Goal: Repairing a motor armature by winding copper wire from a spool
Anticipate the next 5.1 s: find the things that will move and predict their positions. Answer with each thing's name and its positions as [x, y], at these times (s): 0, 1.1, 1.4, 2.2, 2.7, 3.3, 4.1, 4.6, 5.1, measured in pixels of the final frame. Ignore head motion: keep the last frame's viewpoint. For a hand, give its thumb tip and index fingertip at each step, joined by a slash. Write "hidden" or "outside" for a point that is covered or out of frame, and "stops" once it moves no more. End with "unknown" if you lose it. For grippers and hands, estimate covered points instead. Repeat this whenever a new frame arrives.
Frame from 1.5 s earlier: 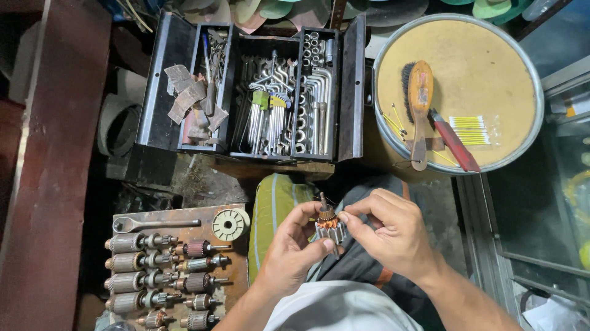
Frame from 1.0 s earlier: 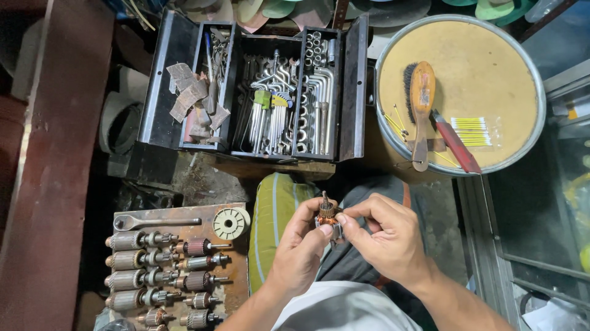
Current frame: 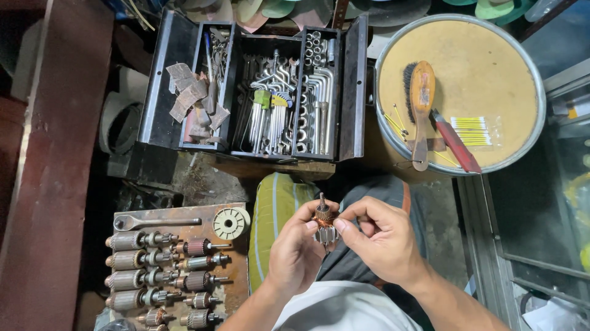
copper-wound motor armature: [325, 226] [321, 226] [321, 224] [316, 220] [314, 217] [313, 211] [319, 207] [323, 213] [324, 222]
left hand: [315, 224]/[330, 207] [311, 221]/[323, 209] [310, 219]/[323, 209] [310, 216]/[319, 204] [310, 211]/[317, 203] [302, 204]/[313, 199] [313, 215]/[315, 193] [320, 211]/[317, 202] [326, 218]/[322, 211]
right hand: [341, 222]/[343, 224] [342, 230]/[337, 223] [341, 230]/[336, 224] [335, 237]/[330, 230] [332, 240]/[328, 236] [330, 237]/[329, 228] [341, 228]/[338, 216] [348, 231]/[338, 229] [346, 226]/[347, 221]

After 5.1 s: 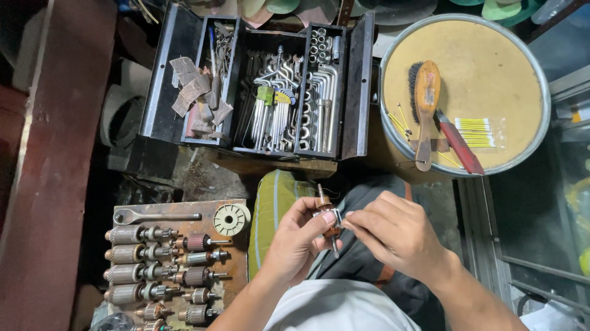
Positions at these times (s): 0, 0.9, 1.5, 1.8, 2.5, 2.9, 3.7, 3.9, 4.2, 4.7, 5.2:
copper-wound motor armature: [328, 220] [334, 224] [336, 223] [337, 229] [330, 218] [328, 216] [331, 214] [328, 221] [332, 235] stops
left hand: [330, 215]/[326, 208] [340, 233]/[337, 209] [338, 225]/[339, 211] [334, 220]/[336, 214] [319, 209]/[323, 204] [318, 207]/[322, 202] [317, 203]/[327, 194] [318, 213]/[328, 195] [326, 230]/[328, 211] [321, 228]/[329, 211] [321, 227]/[331, 215]
right hand: [351, 223]/[352, 218] [350, 217]/[354, 218] [349, 215]/[353, 217] [342, 210]/[341, 212] [342, 235]/[341, 223] [344, 235]/[341, 221] [342, 233]/[349, 223] [351, 263]/[351, 229] [349, 227]/[341, 213] [349, 227]/[346, 229] [348, 233]/[339, 225]

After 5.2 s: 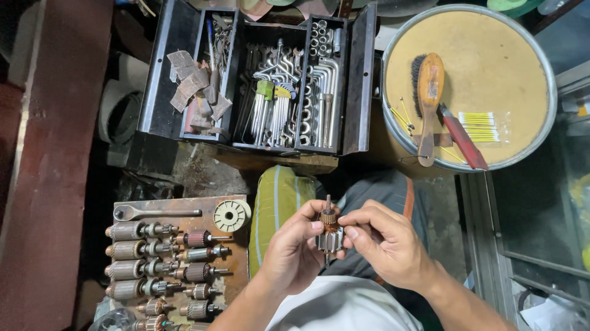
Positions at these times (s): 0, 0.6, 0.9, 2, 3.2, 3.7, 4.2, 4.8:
copper-wound motor armature: [329, 234] [327, 229] [336, 231] [353, 244] [356, 242] [362, 251] [360, 244] [353, 225]
left hand: [323, 224]/[333, 213] [317, 217]/[325, 209] [328, 221]/[326, 206] [348, 272]/[346, 232] [353, 266]/[355, 229] [354, 275]/[364, 238] [354, 265]/[360, 228] [353, 250]/[353, 205]
right hand: [350, 231]/[341, 223] [338, 250]/[338, 217] [348, 244]/[348, 221] [365, 268]/[367, 230] [367, 263]/[367, 225] [374, 274]/[372, 236] [374, 265]/[370, 228] [363, 242]/[363, 211]

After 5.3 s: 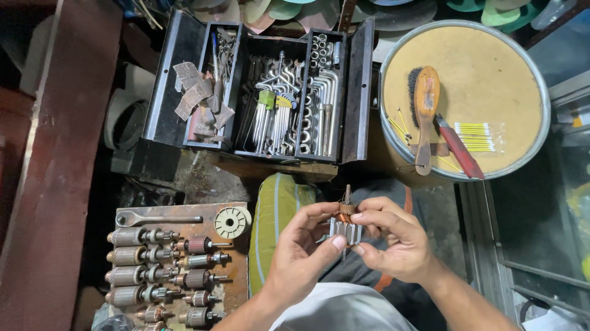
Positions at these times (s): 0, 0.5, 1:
right hand: [355, 247]/[356, 220] [354, 243]/[352, 221] [363, 234]/[352, 222]

